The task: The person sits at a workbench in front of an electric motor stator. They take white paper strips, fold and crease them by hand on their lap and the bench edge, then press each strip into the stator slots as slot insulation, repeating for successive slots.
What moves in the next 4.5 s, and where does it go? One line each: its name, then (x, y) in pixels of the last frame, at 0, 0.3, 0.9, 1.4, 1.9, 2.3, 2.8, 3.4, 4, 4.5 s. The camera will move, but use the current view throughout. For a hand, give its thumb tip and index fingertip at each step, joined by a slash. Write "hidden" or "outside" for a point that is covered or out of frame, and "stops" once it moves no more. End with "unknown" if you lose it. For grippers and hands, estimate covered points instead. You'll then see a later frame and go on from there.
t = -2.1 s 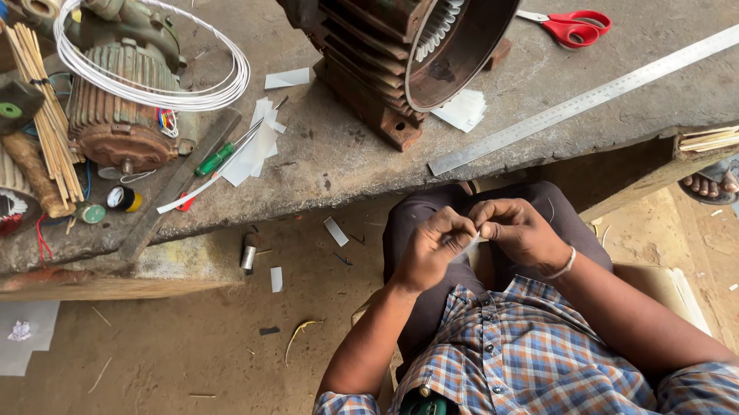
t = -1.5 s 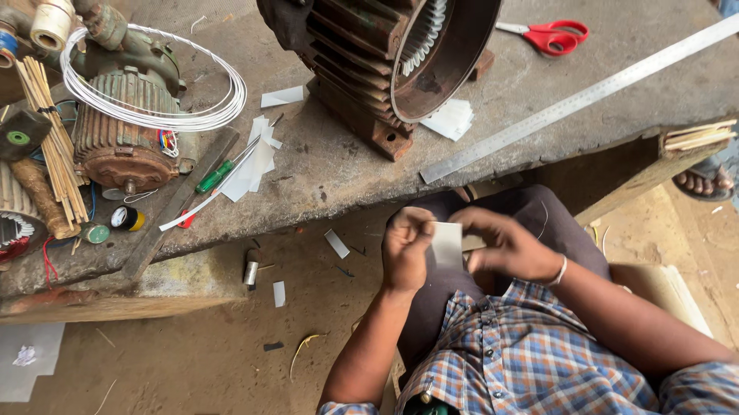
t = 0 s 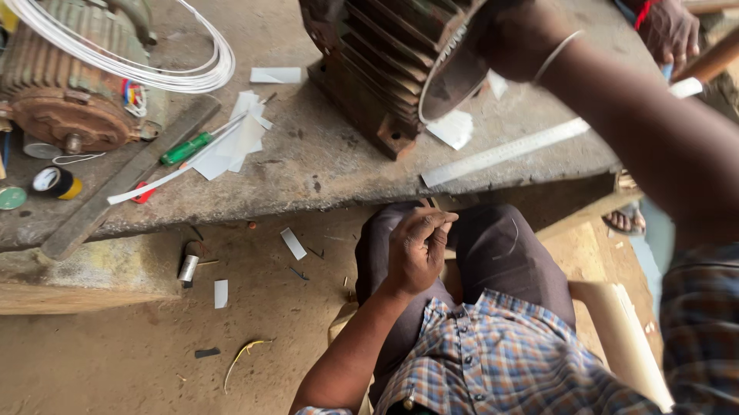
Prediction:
white paper strip: (497, 83) (502, 172) (488, 211) (464, 277) (469, 277) (467, 277) (461, 262) (447, 261) (455, 266) (460, 266)
left hand: (449, 222)/(452, 215) (433, 213)/(435, 201) (452, 233)/(446, 229) (455, 238)/(452, 228) (457, 244)/(454, 234) (456, 242)/(454, 235) (452, 239)/(448, 237) (445, 236)/(448, 237) (457, 246)/(458, 246) (469, 252)/(466, 253)
right hand: (482, 52)/(487, 63) (486, 149)/(471, 131) (515, 194)/(521, 180) (468, 244)/(466, 238) (468, 246)/(463, 235) (466, 244)/(462, 239) (464, 237)/(462, 235) (461, 235)/(453, 237) (474, 248)/(467, 252) (478, 256)/(476, 257)

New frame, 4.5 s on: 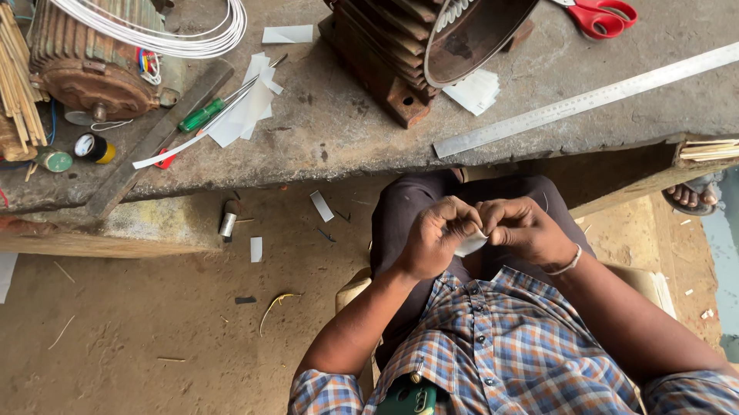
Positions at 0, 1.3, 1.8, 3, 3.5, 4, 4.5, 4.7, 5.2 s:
white paper strip: (471, 242) (412, 156) (415, 159) (424, 154) (391, 143) (403, 147) (398, 146) (404, 144) (408, 153)
long steel ruler: (600, 96) (618, 76) (625, 91) (644, 89) (626, 93) (629, 94) (627, 91) (618, 91) (616, 102)
left hand: (481, 229)/(478, 230) (439, 188)/(453, 156) (439, 187)/(456, 158) (457, 194)/(474, 165) (416, 179)/(429, 148) (386, 168)/(396, 162) (448, 185)/(437, 156) (456, 189)/(445, 155) (429, 186)/(449, 158)
right hand: (493, 233)/(491, 233) (463, 150)/(449, 135) (460, 129)/(450, 113) (484, 125)/(477, 116) (477, 127)/(474, 119) (477, 128)/(472, 121) (475, 131)/(471, 121) (468, 143)/(455, 127) (457, 136)/(446, 115)

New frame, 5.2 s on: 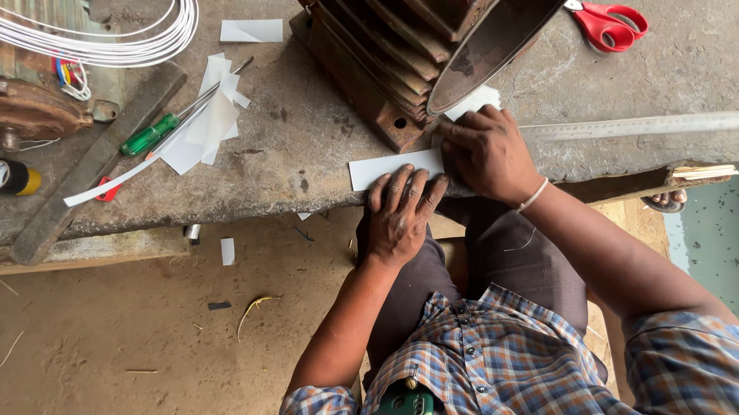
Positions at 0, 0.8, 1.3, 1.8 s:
white paper strip: (396, 168) (395, 161) (419, 216) (449, 235)
long steel ruler: (624, 127) (615, 113) (626, 113) (626, 113)
left hand: (419, 203)/(440, 176) (422, 195)/(419, 171) (422, 228)/(417, 223) (432, 242)/(423, 210)
right hand: (450, 152)/(438, 129) (455, 187)/(441, 170) (445, 213)/(437, 204) (441, 269)/(436, 230)

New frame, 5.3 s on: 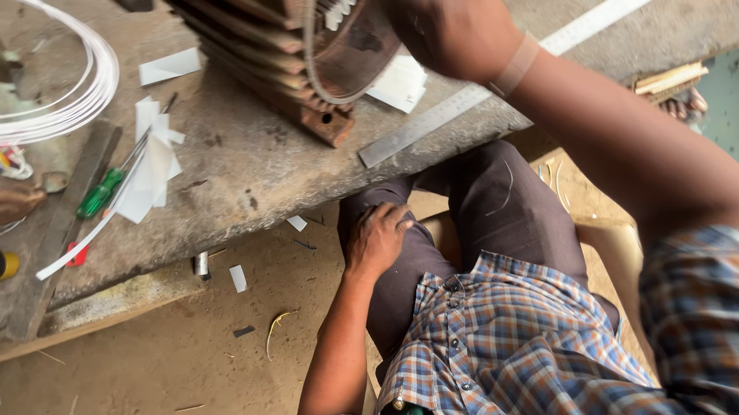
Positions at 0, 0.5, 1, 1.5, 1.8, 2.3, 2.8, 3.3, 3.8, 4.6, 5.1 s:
white paper strip: hidden hidden (422, 229) (438, 277) (452, 279) (447, 275) (449, 266) (434, 265) (429, 260) (405, 260) (446, 254)
left hand: (412, 222)/(407, 206) (413, 222)/(411, 203) (451, 261)/(449, 244) (427, 242)/(425, 232) (430, 240)/(425, 227) (433, 248)/(428, 239) (431, 245)/(427, 239) (420, 237)/(426, 235) (427, 239)/(429, 242) (379, 234)/(378, 234) (420, 227)/(417, 208)
right hand: (404, 48)/(411, 34) (398, 101)/(401, 91) (471, 223)/(458, 209) (445, 243)/(436, 227) (448, 243)/(442, 234) (447, 242)/(439, 233) (446, 239)/(443, 236) (444, 232)/(435, 237) (441, 232)/(436, 233) (424, 262)/(413, 246) (444, 224)/(438, 206)

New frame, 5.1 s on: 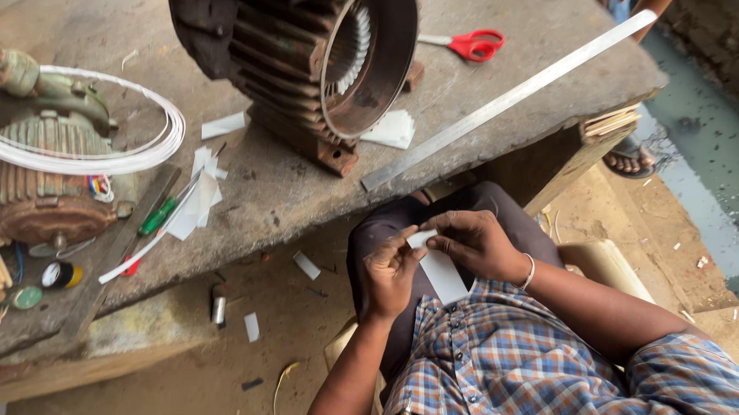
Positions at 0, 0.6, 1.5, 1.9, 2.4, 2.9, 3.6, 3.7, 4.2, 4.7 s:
white paper strip: (439, 269) (436, 273) (433, 272) (429, 267) (423, 276) (419, 271) (427, 270) (426, 269) (426, 262) (335, 219)
long steel ruler: (513, 98) (513, 98) (513, 98) (513, 98) (513, 98) (513, 98) (513, 98) (513, 98) (513, 98) (477, 108)
left hand: (415, 246)/(412, 230) (419, 250)/(414, 240) (419, 249)/(414, 244) (416, 252)/(416, 249) (414, 257)/(416, 254) (413, 249)/(417, 249) (416, 253)/(419, 253) (416, 250)/(419, 251) (428, 266)/(426, 267) (353, 223)/(357, 220)
right hand: (434, 240)/(429, 225) (434, 250)/(427, 236) (429, 246)/(426, 243) (429, 244)/(426, 245) (430, 245)/(424, 246) (427, 249)/(423, 250) (431, 247)/(429, 248) (433, 251)/(431, 254) (433, 258)/(431, 258) (397, 208)/(383, 182)

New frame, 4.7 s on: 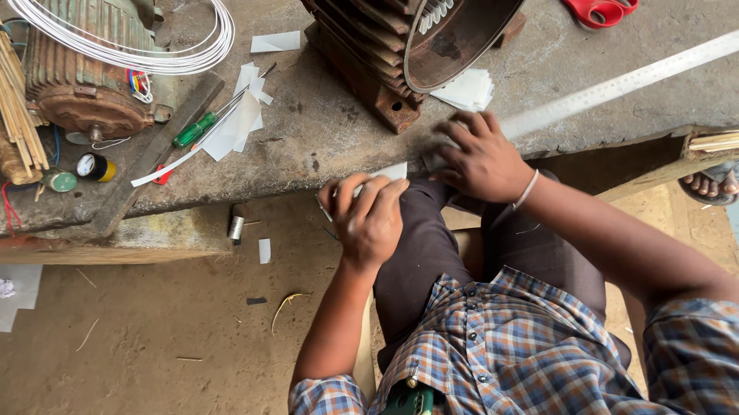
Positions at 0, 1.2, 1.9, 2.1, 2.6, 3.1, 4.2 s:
white paper strip: (379, 179) (436, 155) (435, 153) (434, 153) (470, 163) (425, 145) (438, 156)
long steel ruler: (595, 95) (650, 102) (652, 74) (652, 84) (674, 77) (666, 82) (653, 73)
left hand: (396, 187)/(402, 185) (460, 185)/(483, 155) (463, 179)/(472, 151) (463, 175)/(461, 147) (461, 195)/(479, 184) (465, 183)/(466, 152) (464, 178)/(472, 152)
right hand: (444, 179)/(437, 148) (495, 156)/(476, 137) (485, 138)/(471, 119) (491, 159)/(476, 140) (501, 131)/(489, 112) (500, 129)/(490, 116) (485, 140)/(473, 122)

